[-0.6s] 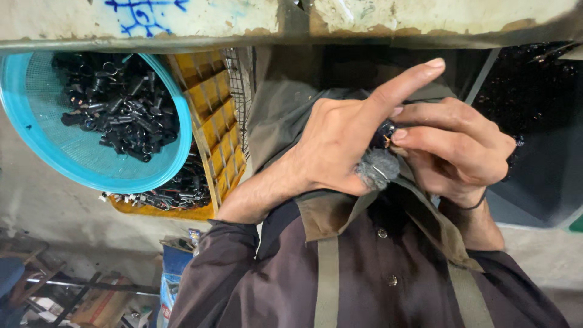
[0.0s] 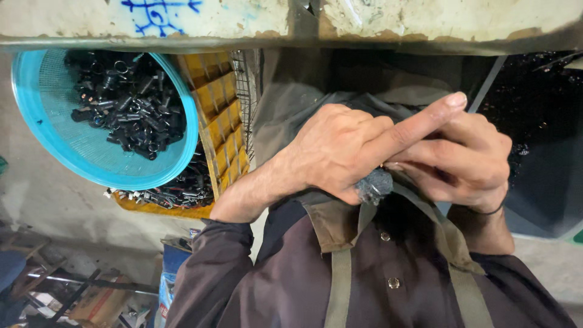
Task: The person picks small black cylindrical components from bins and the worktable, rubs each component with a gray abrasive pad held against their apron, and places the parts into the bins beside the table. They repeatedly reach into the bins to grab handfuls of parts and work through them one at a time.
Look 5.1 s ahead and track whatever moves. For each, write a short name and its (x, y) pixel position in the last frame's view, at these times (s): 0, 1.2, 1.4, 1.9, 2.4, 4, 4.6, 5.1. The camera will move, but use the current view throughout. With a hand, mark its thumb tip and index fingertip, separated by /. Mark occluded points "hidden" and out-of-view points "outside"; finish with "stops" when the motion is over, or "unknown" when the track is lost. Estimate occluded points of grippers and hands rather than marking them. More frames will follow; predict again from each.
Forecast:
small black cylindrical component: hidden hidden hidden (442, 101) (441, 113) hidden hidden hidden
left hand: (382, 206)/(433, 96) (360, 196)/(419, 82) (346, 185)/(395, 90) unknown
right hand: (383, 156)/(392, 147) (377, 158)/(380, 144) (378, 157)/(383, 143) (468, 109)/(439, 99) (473, 122)/(475, 105) (531, 98)/(544, 94) (433, 94)/(422, 99) (449, 85)/(440, 83)

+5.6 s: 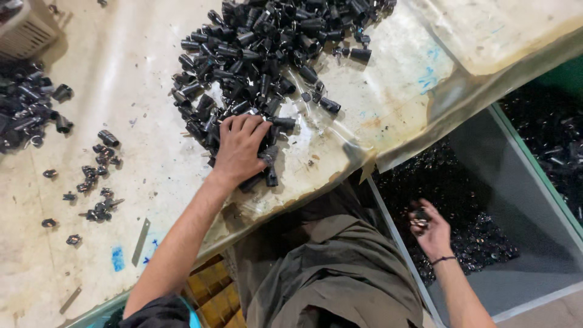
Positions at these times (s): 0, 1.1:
handful of small black parts: (419, 219) (459, 203)
left hand: (261, 156)/(268, 122) (268, 243)/(266, 234)
right hand: (423, 193)/(414, 181) (484, 179)/(477, 182)

